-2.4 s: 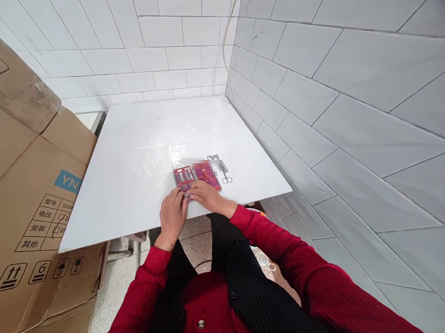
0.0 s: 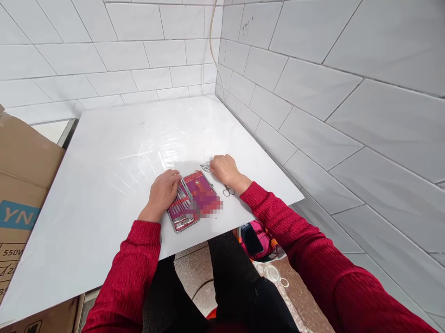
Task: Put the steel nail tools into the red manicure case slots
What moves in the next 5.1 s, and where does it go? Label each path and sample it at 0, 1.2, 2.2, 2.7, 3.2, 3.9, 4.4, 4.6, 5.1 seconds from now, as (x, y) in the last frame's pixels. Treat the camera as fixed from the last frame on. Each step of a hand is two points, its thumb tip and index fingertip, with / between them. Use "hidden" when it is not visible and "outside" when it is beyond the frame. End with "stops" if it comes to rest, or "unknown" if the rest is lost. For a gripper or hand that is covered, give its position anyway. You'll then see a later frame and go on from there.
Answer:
slim steel cuticle pusher: (211, 166) (191, 178) (194, 178) (191, 180) (195, 177) (204, 184) stops
left hand: (177, 180)/(185, 182) (187, 175)/(189, 176) (189, 177)/(192, 176) (189, 178)/(192, 181) (194, 177)/(196, 179) (183, 178)/(185, 182) (180, 180)/(186, 182) stops
right hand: (214, 167)/(215, 174) (192, 183)/(192, 181) (195, 184)/(196, 179) (192, 187)/(194, 187) (194, 187)/(196, 186) (197, 179)/(198, 176) (201, 176)/(200, 179) (201, 178)/(200, 182) (203, 180)/(206, 188)

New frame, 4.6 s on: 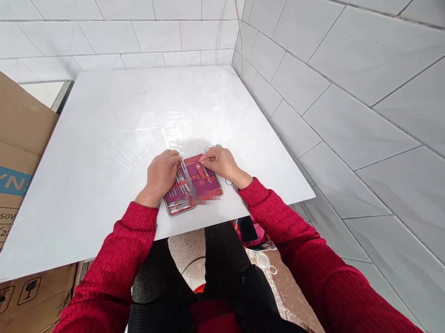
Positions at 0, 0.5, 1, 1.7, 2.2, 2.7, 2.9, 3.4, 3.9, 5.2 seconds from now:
thin steel nail pick: hidden hidden (224, 150) (222, 147) (224, 148) (222, 149) (220, 148) (219, 149) (208, 167) (207, 169)
right hand: (202, 162)/(200, 166) (204, 164)/(206, 174) (227, 141)/(227, 147) (220, 147)/(223, 150) (228, 149)/(228, 153) (227, 150)/(225, 155) (219, 152)/(221, 153) (224, 151)/(223, 154) (204, 160)/(199, 150) (208, 166)/(201, 168)

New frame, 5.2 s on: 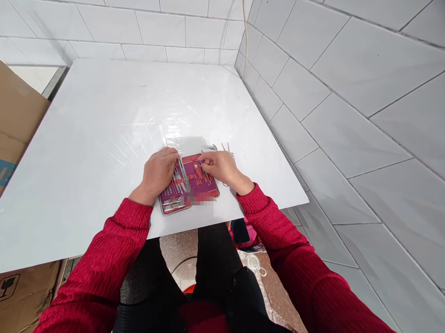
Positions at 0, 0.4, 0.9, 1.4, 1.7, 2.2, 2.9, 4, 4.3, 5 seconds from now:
flat steel nail file: (229, 150) (229, 150) (220, 152) (211, 155) (208, 163) (207, 166) hidden (205, 168) stops
steel cuticle nipper: (210, 149) (210, 149) (210, 149) (210, 149) (210, 149) (210, 149) (210, 149) (211, 149) (209, 145) (191, 146)
left hand: (175, 158)/(182, 163) (175, 158)/(182, 162) (175, 158)/(181, 163) (175, 158)/(181, 163) (175, 159)/(182, 162) (175, 158)/(181, 162) (176, 158)/(181, 163) (176, 158)/(184, 159) (195, 167)/(197, 163) (199, 168)/(197, 171)
right hand: (205, 165)/(198, 167) (205, 165)/(203, 174) (224, 149)/(226, 153) (208, 150)/(213, 155) (204, 157)/(210, 161) (204, 166)/(210, 169) (223, 141)/(222, 147) (223, 150)/(221, 153) (216, 146)/(213, 134) (199, 149)/(192, 140)

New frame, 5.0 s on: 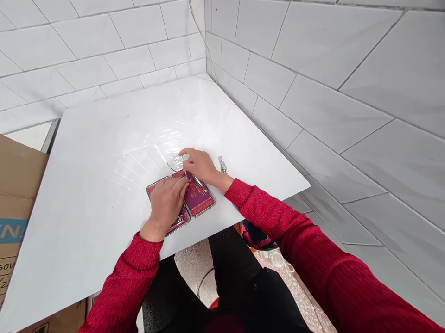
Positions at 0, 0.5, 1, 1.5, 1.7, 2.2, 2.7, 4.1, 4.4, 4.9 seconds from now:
steel cuticle nipper: (177, 164) (182, 170) (186, 177) (187, 184) stops
steel tweezers: hidden hidden hidden hidden hidden hidden (197, 169) (197, 178) stops
left hand: (188, 183)/(188, 186) (187, 182)/(191, 183) (175, 181)/(179, 182) (177, 181)/(184, 181) (176, 181)/(183, 181) (153, 182)/(161, 176) (148, 190)/(155, 190) (153, 219)/(156, 209) stops
right hand: (187, 164)/(178, 157) (188, 169)/(180, 165) (189, 170)/(185, 171) (191, 170)/(187, 169) (192, 167)/(188, 167) (194, 161)/(192, 164) (200, 158)/(198, 163) (186, 177)/(187, 175) (184, 175)/(187, 178) (181, 175)/(187, 182)

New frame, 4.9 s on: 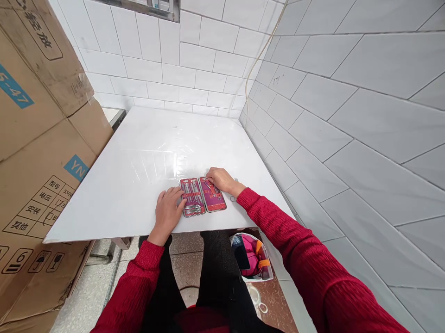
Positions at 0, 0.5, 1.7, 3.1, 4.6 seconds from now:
steel nail clipper: (238, 184) (238, 184) (240, 183) (207, 193) (209, 190)
left hand: (184, 198)/(186, 193) (190, 208)/(190, 202) (192, 214)/(191, 207) (203, 217)/(207, 211) (202, 214)/(209, 212)
right hand: (209, 178)/(210, 185) (243, 181)/(239, 182) (240, 185)/(242, 188) (211, 198)/(212, 198) (236, 197)/(237, 195)

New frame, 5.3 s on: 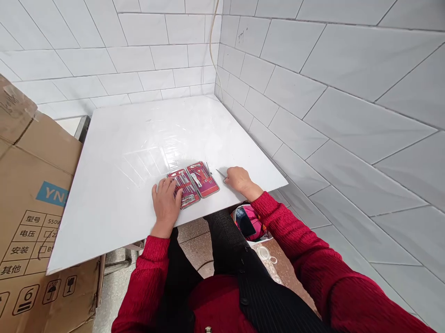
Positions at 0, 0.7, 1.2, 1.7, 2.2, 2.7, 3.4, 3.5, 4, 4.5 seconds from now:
small steel scissors: (222, 175) (214, 185) (209, 188) (203, 187) (207, 182) (207, 182) (207, 182) (207, 182) hidden hidden
left hand: (180, 189)/(180, 182) (179, 197)/(175, 190) (178, 198)/(176, 190) (179, 199)/(177, 192) (178, 200)/(177, 192) (181, 208)/(178, 196) (184, 206)/(181, 193) stops
right hand: (228, 180)/(228, 178) (221, 189)/(222, 190) (215, 196)/(217, 193) (206, 191)/(209, 189) (210, 193)/(208, 193) (212, 198)/(208, 196) (212, 198)/(206, 194) (206, 198)/(201, 194) (192, 201)/(192, 199) (195, 198)/(196, 193)

